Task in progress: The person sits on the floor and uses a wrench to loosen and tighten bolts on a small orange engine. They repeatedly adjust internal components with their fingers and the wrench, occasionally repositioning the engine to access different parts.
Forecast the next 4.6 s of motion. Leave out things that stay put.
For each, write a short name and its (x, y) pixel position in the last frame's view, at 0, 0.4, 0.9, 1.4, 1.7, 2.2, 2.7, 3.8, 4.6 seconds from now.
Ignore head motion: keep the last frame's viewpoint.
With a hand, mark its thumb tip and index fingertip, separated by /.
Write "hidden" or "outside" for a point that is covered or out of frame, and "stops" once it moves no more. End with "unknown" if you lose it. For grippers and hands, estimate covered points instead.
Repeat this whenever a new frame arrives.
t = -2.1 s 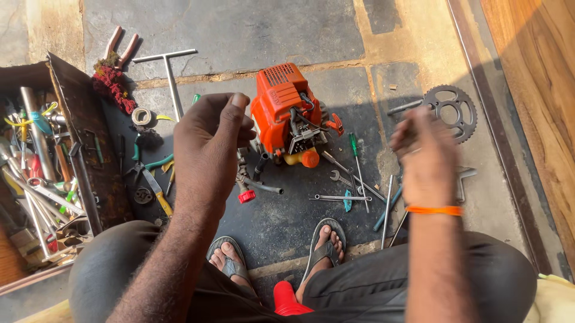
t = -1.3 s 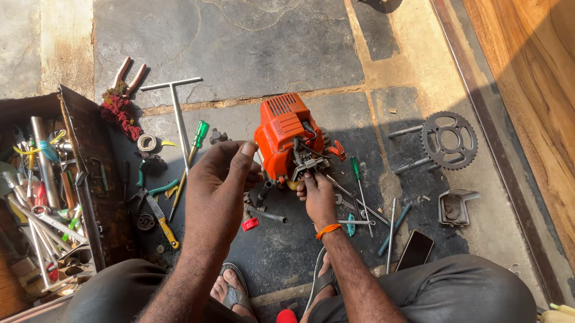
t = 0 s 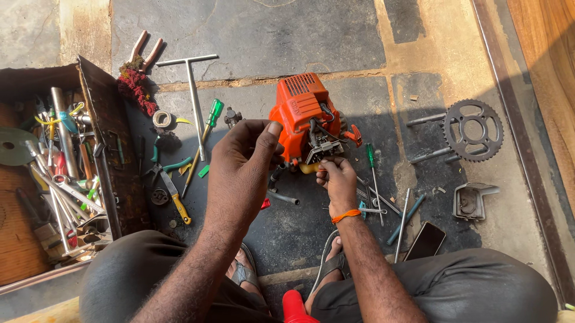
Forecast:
left hand: (275, 128)/(276, 130) (276, 127)/(275, 131) (277, 127)/(275, 129) (279, 125)/(279, 128) (278, 125)/(278, 128) (279, 124)/(279, 129) (317, 151)/(304, 143) (268, 98)/(269, 110) (311, 109)/(299, 104)

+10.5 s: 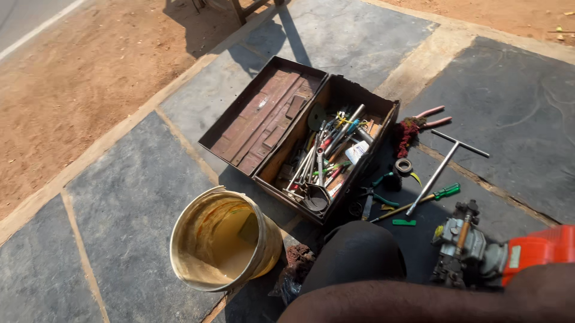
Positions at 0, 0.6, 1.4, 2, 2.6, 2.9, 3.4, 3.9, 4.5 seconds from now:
left hand: outside outside outside outside outside outside outside outside outside/(544, 322)
right hand: (537, 302)/(533, 297) outside outside outside outside outside outside outside outside

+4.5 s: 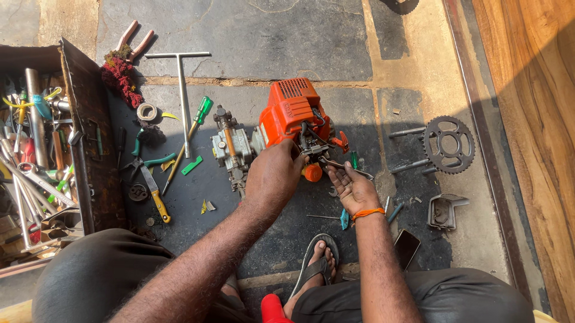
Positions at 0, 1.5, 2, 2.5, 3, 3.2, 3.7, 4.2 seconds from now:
silver ring wrench: (347, 168) (351, 160) (321, 159) (357, 161) (350, 164) (345, 164) (356, 153) (293, 164)
left hand: (306, 160)/(293, 158) (308, 177)/(295, 149) (305, 165)/(300, 154) (293, 161)/(286, 153) (291, 165)/(282, 156) (290, 165)/(283, 158) (294, 171)/(288, 165) (282, 174)/(275, 169)
right hand: (348, 164)/(339, 166) (345, 159)/(346, 157) (317, 153)/(322, 154) (352, 159)/(351, 158) (349, 158)/(345, 157) (345, 159)/(340, 157) (348, 151)/(348, 149) (300, 165)/(297, 155)

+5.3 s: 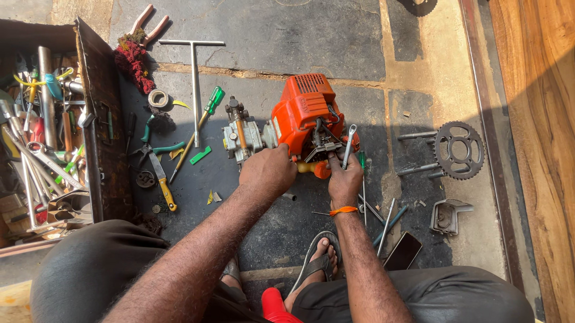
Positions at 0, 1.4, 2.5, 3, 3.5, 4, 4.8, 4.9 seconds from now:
silver ring wrench: (348, 148) (368, 163) (361, 161) (311, 162) (354, 152) (349, 148) (344, 151) (343, 150)
left hand: (290, 164)/(280, 162) (316, 176)/(303, 167) (312, 177)/(297, 169) (303, 185)/(287, 168) (307, 182)/(290, 170) stops
right hand: (331, 154)/(330, 156) (366, 159)/(362, 161) (361, 157)/(358, 159) (314, 165)/(316, 158) (338, 157)/(336, 159) (332, 154)/(331, 155) (333, 156)/(331, 163) (331, 156)/(328, 161)

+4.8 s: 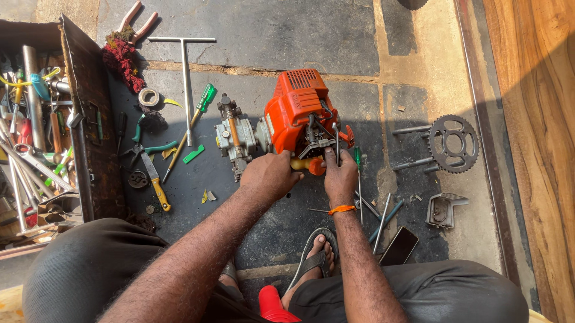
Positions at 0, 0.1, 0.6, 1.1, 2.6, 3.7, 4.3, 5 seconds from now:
silver ring wrench: (338, 146) (337, 145) (337, 149) (318, 207) (296, 210) stops
right hand: (327, 152)/(326, 159) (325, 152)/(323, 157) (324, 155)/(327, 156) (320, 198)/(317, 198) (322, 154)/(329, 156) (331, 158)/(328, 153) (332, 156)/(328, 155) (330, 151)/(327, 153)

